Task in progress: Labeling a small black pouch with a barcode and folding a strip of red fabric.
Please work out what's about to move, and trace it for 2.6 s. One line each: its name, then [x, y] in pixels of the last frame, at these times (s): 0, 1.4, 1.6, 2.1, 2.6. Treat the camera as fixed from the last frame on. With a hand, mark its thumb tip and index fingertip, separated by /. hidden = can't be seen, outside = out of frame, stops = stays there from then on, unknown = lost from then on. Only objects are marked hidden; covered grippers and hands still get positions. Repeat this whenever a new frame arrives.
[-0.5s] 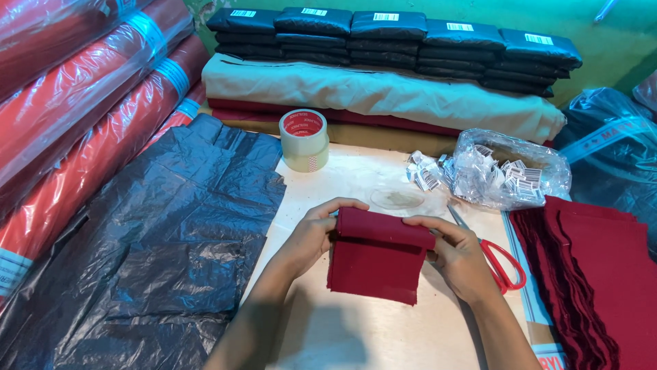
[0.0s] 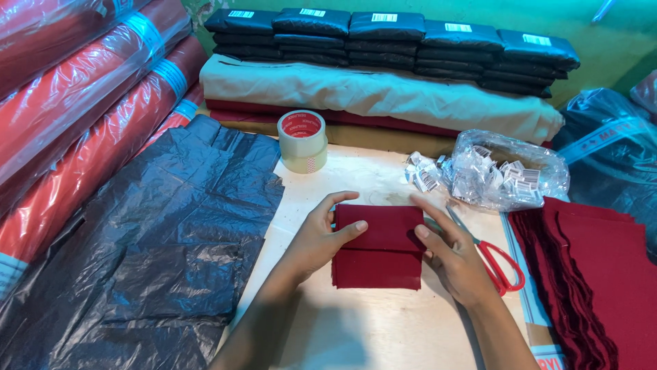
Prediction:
folded dark red fabric strip: [378, 247] [390, 241] [387, 236] [388, 233] [390, 238]
left hand: [364, 222]/[358, 197] [377, 242]/[376, 217] [371, 236]/[373, 214] [359, 238]/[365, 206] [366, 228]/[369, 210]
right hand: [420, 227]/[410, 199] [407, 233]/[409, 212] [409, 238]/[403, 219] [417, 255]/[408, 224] [424, 235]/[406, 226]

